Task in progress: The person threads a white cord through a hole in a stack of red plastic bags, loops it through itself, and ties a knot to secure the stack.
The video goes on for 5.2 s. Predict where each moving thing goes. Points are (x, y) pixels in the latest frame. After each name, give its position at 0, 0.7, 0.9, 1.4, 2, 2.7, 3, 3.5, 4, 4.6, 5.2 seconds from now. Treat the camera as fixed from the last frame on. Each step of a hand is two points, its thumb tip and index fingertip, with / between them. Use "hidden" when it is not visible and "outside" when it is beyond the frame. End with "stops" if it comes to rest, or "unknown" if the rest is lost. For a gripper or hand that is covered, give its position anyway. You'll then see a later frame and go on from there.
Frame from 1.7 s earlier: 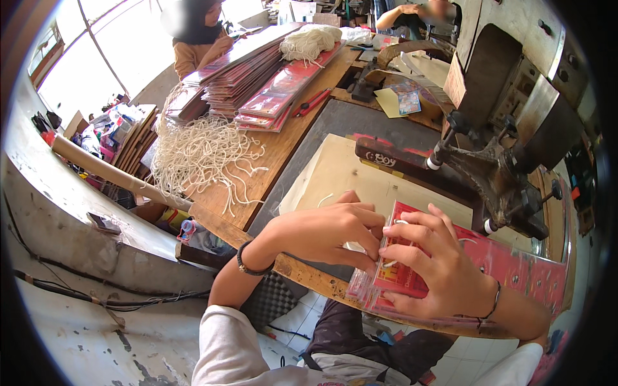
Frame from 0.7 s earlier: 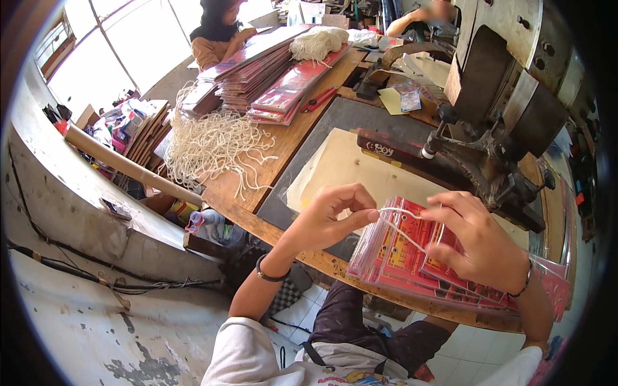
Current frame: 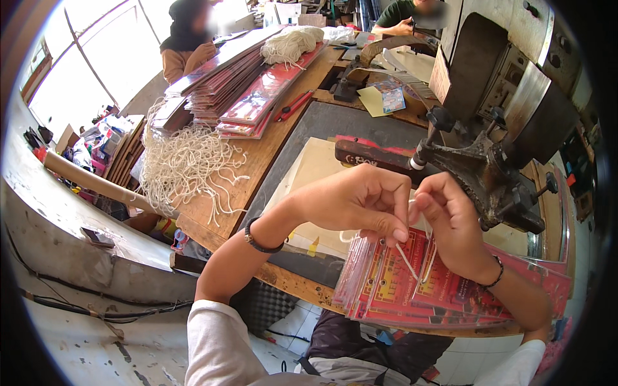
white cord: (406, 257) (393, 254) (394, 253) (381, 217) (394, 220) (390, 192) (385, 204) (358, 244) (400, 235) (391, 222) (365, 209)
long red printed plastic bag: (488, 294) (488, 294) (488, 294) (467, 294) (470, 296) (469, 291) (490, 293) (485, 287) (502, 260) (502, 259) (504, 264)
left hand: (401, 237)/(396, 225) (366, 231)/(372, 227) (370, 233)/(377, 229) (323, 171)/(334, 170) (389, 231)/(378, 215) (376, 182)/(355, 186) (360, 179)/(343, 179) (345, 286)/(375, 225) (393, 251)/(413, 228) (380, 256)/(380, 251) (342, 229)/(331, 227)
right hand: (418, 198)/(416, 193) (428, 201)/(416, 167) (437, 193)/(417, 164) (411, 220)/(401, 204) (406, 228)/(413, 207) (460, 347)/(484, 291) (501, 346)/(515, 293) (508, 325)/(518, 274) (523, 304)/(530, 258) (525, 309)/(535, 262) (518, 315)/(528, 270)

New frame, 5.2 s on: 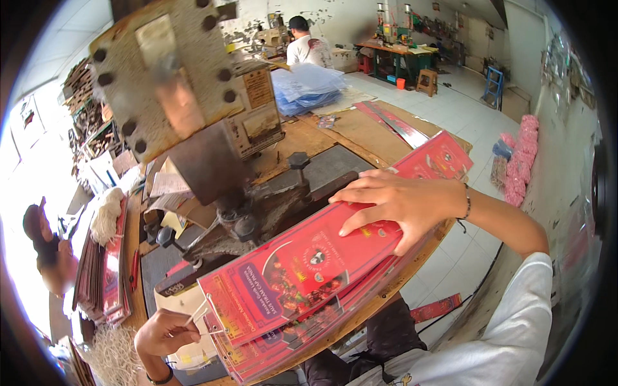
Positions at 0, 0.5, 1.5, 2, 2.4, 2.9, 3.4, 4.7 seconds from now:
white cord: (202, 314) (199, 340) (199, 317) (212, 296) (217, 294) (216, 297) (209, 312) (222, 323)
long red printed plastic bag: (317, 257) (315, 275) (343, 246) stops
left hand: (200, 337)/(196, 340) (189, 358)/(184, 357) (176, 316)/(183, 324) (196, 307)/(192, 308) (215, 313)/(201, 301) (220, 313)/(208, 301) (175, 304)/(183, 307) (215, 309)/(209, 303)
right hand: (397, 253)/(346, 234) (388, 268)/(346, 258) (227, 324)/(212, 316) (215, 302)/(210, 297) (214, 301)/(209, 291) (211, 297)/(214, 291) (222, 308)/(227, 303) (222, 321)/(231, 305)

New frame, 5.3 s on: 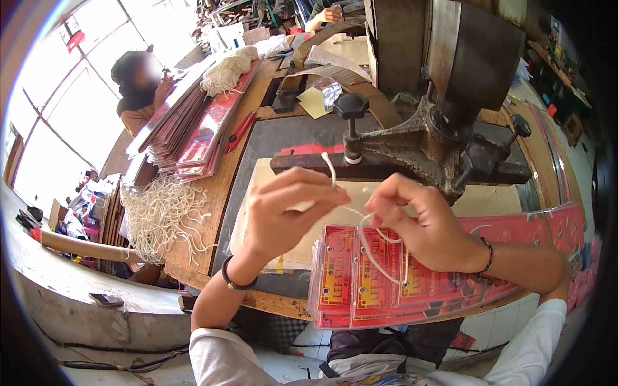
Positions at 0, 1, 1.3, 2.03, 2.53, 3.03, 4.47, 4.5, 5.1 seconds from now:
white cord: (363, 227) (353, 243) (348, 245) (356, 256) (364, 248) (369, 244) (381, 268) (382, 267) (393, 248)
left hand: (335, 198)/(338, 191) (353, 213)/(366, 198) (357, 217)/(366, 206) (371, 213)/(369, 211) (368, 210)/(367, 215) (368, 206)/(368, 216) (367, 233)/(363, 235) (368, 234)/(364, 236) (368, 234)/(377, 262)
right hand: (372, 206)/(371, 209) (368, 225)/(361, 216) (364, 227)/(363, 222) (376, 222)/(372, 201) (376, 217)/(373, 206) (378, 210)/(382, 202) (387, 230)/(392, 224) (389, 230)/(395, 227) (402, 241)/(410, 234)

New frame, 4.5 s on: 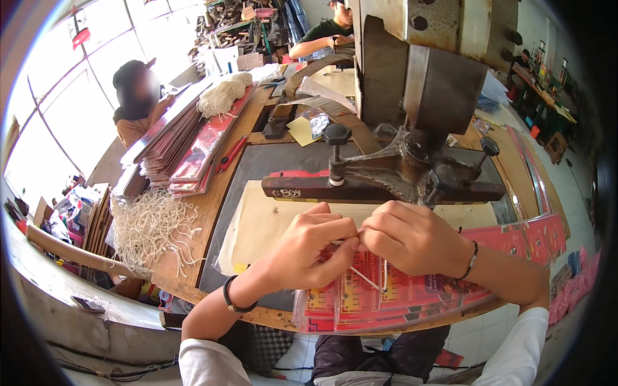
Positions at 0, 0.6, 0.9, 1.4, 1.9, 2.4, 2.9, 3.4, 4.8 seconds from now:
white cord: (362, 275) (371, 253) (402, 256) (430, 271) (425, 267) (435, 249) (425, 256) (423, 260) (410, 249)
left hand: (349, 246)/(345, 248) (348, 240)/(357, 267) (388, 258)/(389, 258) (417, 277)/(422, 272) (419, 270)/(421, 272) (408, 259)/(416, 253) (405, 271)/(414, 261) (405, 278)/(410, 273) (409, 255)/(407, 247)
right hand: (368, 243)/(372, 239) (378, 248)/(384, 240) (410, 268)/(416, 256) (427, 283)/(433, 271) (430, 275)/(436, 265) (454, 249)/(455, 247) (436, 248)/(433, 250) (441, 246)/(435, 248) (420, 263)/(422, 263)

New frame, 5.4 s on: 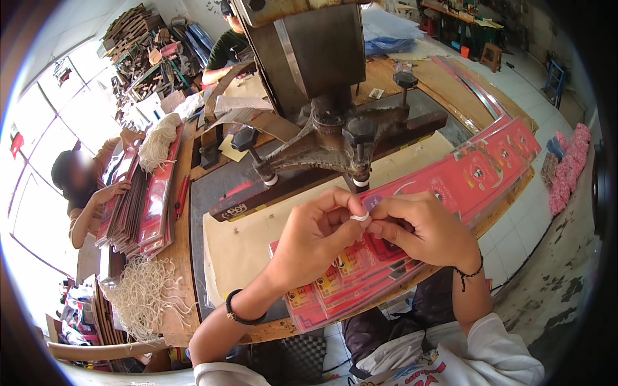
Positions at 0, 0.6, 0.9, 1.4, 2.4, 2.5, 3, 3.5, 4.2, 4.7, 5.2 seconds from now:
white cord: (361, 218) (350, 210) (356, 211) (358, 212) (363, 211) (364, 213) (362, 212) (362, 208) (374, 219) (379, 219) (385, 221)
left hand: (362, 223)/(362, 213) (359, 213)/(356, 196) (357, 215)/(356, 196) (359, 217)/(357, 198) (365, 216)/(359, 199) (364, 218)/(359, 201) (362, 220)/(358, 201) (359, 224)/(359, 201) (366, 224)/(364, 209) (371, 235)/(363, 215) (374, 237)/(371, 224)
right hand: (375, 230)/(376, 224) (368, 222)/(373, 215) (367, 227)/(376, 220) (369, 225)/(376, 217) (372, 226)/(371, 208) (374, 224)/(377, 211) (377, 222)/(374, 213) (375, 218)/(372, 207) (380, 221)/(384, 212) (384, 222)/(388, 209) (389, 220)/(393, 208)

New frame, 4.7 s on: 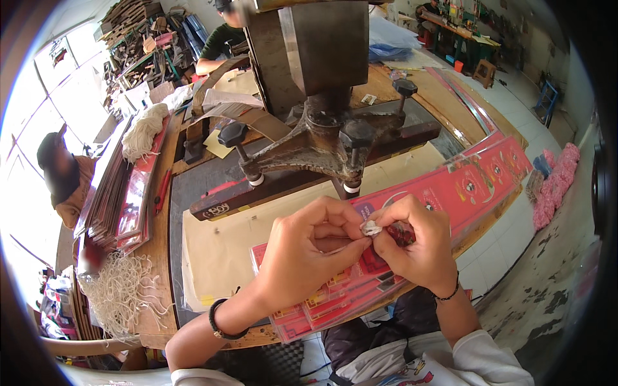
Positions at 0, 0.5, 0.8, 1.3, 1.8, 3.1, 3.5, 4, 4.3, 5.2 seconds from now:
white cord: (370, 228) (376, 230) (376, 225) (376, 224) (378, 228) (370, 241) (371, 233) (384, 232) (375, 224) (380, 224)
left hand: (361, 244)/(354, 223) (363, 246)/(361, 233) (366, 249)/(367, 238) (363, 238)/(365, 218) (362, 231)/(365, 226) (358, 230)/(362, 227) (363, 224)/(363, 220) (371, 229)/(357, 220) (369, 235)/(366, 217) (366, 234)/(368, 228)
right hand: (374, 231)/(380, 218) (379, 229)/(385, 217) (377, 227)/(385, 212) (375, 224)/(378, 213) (374, 225)/(379, 216) (375, 237)/(373, 228) (378, 237)/(375, 224) (370, 235)/(368, 215) (378, 226)/(375, 211) (385, 227)/(384, 214)

